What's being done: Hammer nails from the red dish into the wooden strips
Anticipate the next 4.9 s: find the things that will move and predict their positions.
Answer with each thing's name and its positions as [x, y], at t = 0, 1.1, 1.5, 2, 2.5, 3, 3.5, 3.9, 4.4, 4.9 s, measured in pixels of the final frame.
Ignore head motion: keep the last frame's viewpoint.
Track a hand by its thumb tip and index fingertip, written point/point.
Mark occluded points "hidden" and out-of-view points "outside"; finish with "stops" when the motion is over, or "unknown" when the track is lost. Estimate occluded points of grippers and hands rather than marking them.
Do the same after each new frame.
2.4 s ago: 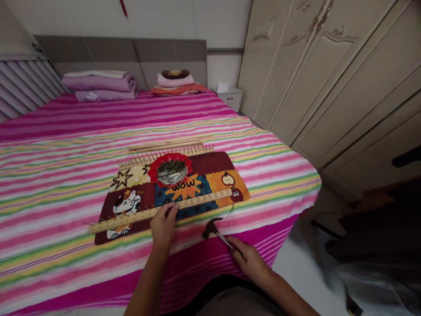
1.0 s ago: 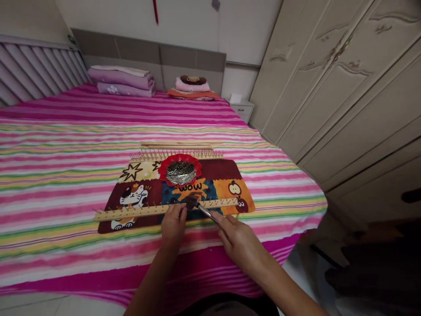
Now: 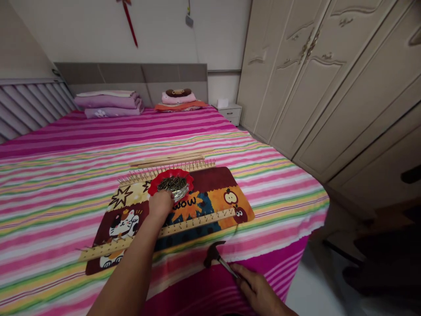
claw hammer: [222, 262] [222, 262] [223, 263] [223, 263] [222, 264] [199, 235] [197, 238] [218, 265] [220, 260] [222, 261]
small metal nail: hidden [166, 194] [166, 222] [172, 226] [173, 225] [176, 227] [175, 228] hidden hidden hidden
left hand: [172, 200]/[173, 200] [162, 197]/[164, 192] [164, 224]/[163, 218] [170, 229]/[170, 226] [174, 228]/[173, 226] [175, 231]/[178, 229] [173, 232]/[177, 230] [170, 230]/[172, 227] [162, 200]/[166, 201] [161, 198]/[164, 197]
right hand: [238, 278]/[226, 267] [236, 279]/[226, 267] [237, 280]/[227, 265] [239, 280]/[227, 265] [237, 283]/[227, 268] [218, 255]/[205, 237] [217, 261]/[201, 241] [234, 281]/[223, 267] stops

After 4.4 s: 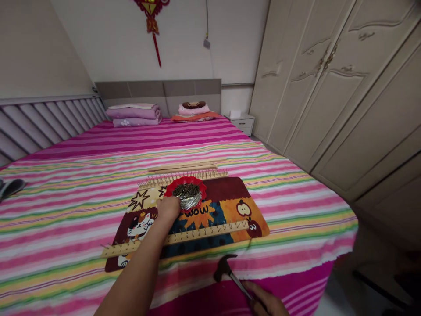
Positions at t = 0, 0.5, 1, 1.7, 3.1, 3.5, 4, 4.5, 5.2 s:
claw hammer: [232, 276] [234, 277] [233, 276] [234, 278] [203, 243] [193, 242] [230, 279] stops
small metal nail: hidden [181, 198] [180, 229] [176, 236] [181, 236] [180, 238] hidden hidden hidden
left hand: [177, 206]/[180, 207] [176, 203]/[179, 203] [178, 236]/[179, 227] [176, 240]/[174, 236] [180, 239]/[182, 236] [180, 241]/[183, 237] [174, 231]/[175, 227] [182, 206]/[183, 206] [178, 208]/[176, 203]
right hand: [250, 298]/[239, 282] [248, 298]/[237, 281] [251, 299]/[239, 283] [252, 301]/[239, 282] [221, 266]/[208, 246] [215, 263]/[200, 242] [248, 301]/[235, 286] stops

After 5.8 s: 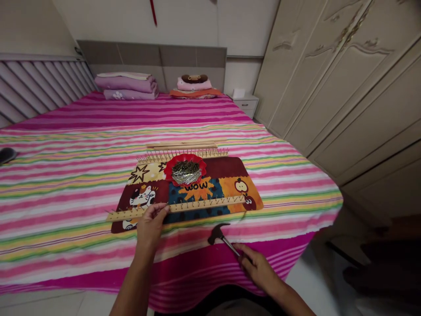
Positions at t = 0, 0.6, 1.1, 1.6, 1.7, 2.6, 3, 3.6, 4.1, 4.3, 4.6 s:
claw hammer: [226, 241] [225, 241] [222, 240] [187, 206] [187, 209] [225, 242] stops
small metal nail: hidden hidden hidden hidden hidden hidden hidden [167, 173] [166, 206] stops
left hand: [169, 206]/[166, 206] [173, 204]/[170, 205] [175, 209]/[176, 209] [174, 212]/[176, 211] [174, 212]/[176, 211] [182, 179]/[185, 178] [186, 178]/[188, 182] [168, 173]/[165, 172] [166, 206]/[164, 207] stops
right hand: [239, 257]/[230, 245] [240, 257]/[230, 245] [236, 256]/[227, 243] [205, 224]/[194, 207] [206, 225]/[193, 208] [240, 260]/[230, 250] stops

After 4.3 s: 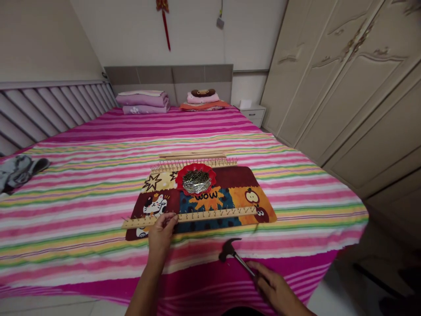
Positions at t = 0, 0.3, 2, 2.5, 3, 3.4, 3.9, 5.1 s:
claw hammer: [237, 257] [238, 258] [236, 274] [237, 273] [242, 265] [245, 260] stops
wooden strip with nails: [193, 216] [193, 216] [189, 218] [213, 217] [218, 215] stops
left hand: [177, 215]/[175, 215] [179, 217]/[177, 217] [130, 226]/[127, 230] [154, 229]/[152, 226] [157, 228]/[156, 223] [176, 204]/[175, 202] [199, 187]/[200, 189] [204, 225]/[201, 226]
right hand: [254, 274]/[243, 262] [252, 275]/[243, 264] [255, 299]/[241, 281] [252, 295]/[241, 278] [257, 287]/[247, 270] [262, 280]/[251, 267] [261, 279]/[250, 268] [263, 282]/[251, 268]

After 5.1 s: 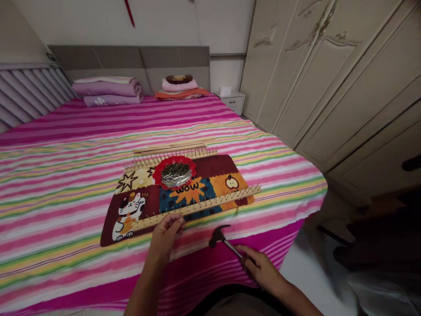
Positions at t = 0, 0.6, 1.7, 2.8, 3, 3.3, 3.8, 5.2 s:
claw hammer: [227, 243] [227, 243] [201, 209] [223, 239] stops
small metal nail: [182, 217] [185, 209] [187, 210] hidden hidden hidden hidden hidden
small metal nail: hidden hidden hidden hidden hidden [176, 175] [170, 216] [181, 211]
left hand: [183, 219]/[182, 219] [185, 210]/[184, 209] [186, 213]/[190, 212] [177, 178]/[179, 180] [179, 180]/[181, 182] [175, 177]/[176, 178] [170, 216]/[168, 217] [180, 214]/[181, 213]
right hand: [243, 259]/[233, 248] [244, 260]/[232, 249] [222, 227]/[208, 211] [241, 255]/[227, 245] [241, 255]/[227, 246] [241, 256]/[227, 246] [240, 255]/[228, 244] [237, 253]/[226, 240]

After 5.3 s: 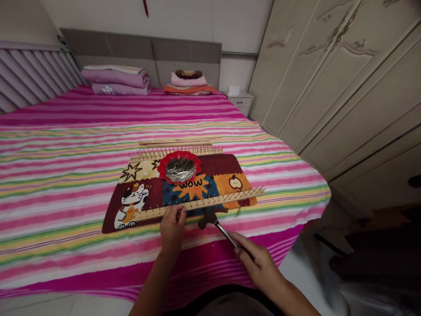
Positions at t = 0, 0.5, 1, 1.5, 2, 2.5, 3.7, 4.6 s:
claw hammer: [220, 228] [199, 208] [221, 243] [223, 238] [223, 237] [223, 239] [202, 214] [222, 240]
small metal nail: hidden hidden hidden hidden [182, 171] [169, 207] [176, 208] hidden
left hand: [183, 209]/[184, 208] [183, 210]/[184, 208] [177, 208]/[177, 206] [185, 177]/[186, 178] [184, 171]/[182, 173] [170, 207]/[166, 206] [176, 211]/[177, 210] [170, 209]/[170, 206]
right hand: [236, 247]/[226, 232] [219, 226]/[205, 208] [237, 256]/[224, 245] [240, 255]/[227, 246] [239, 254]/[225, 243] [237, 254]/[227, 243] [219, 232]/[208, 216] [237, 256]/[225, 245]

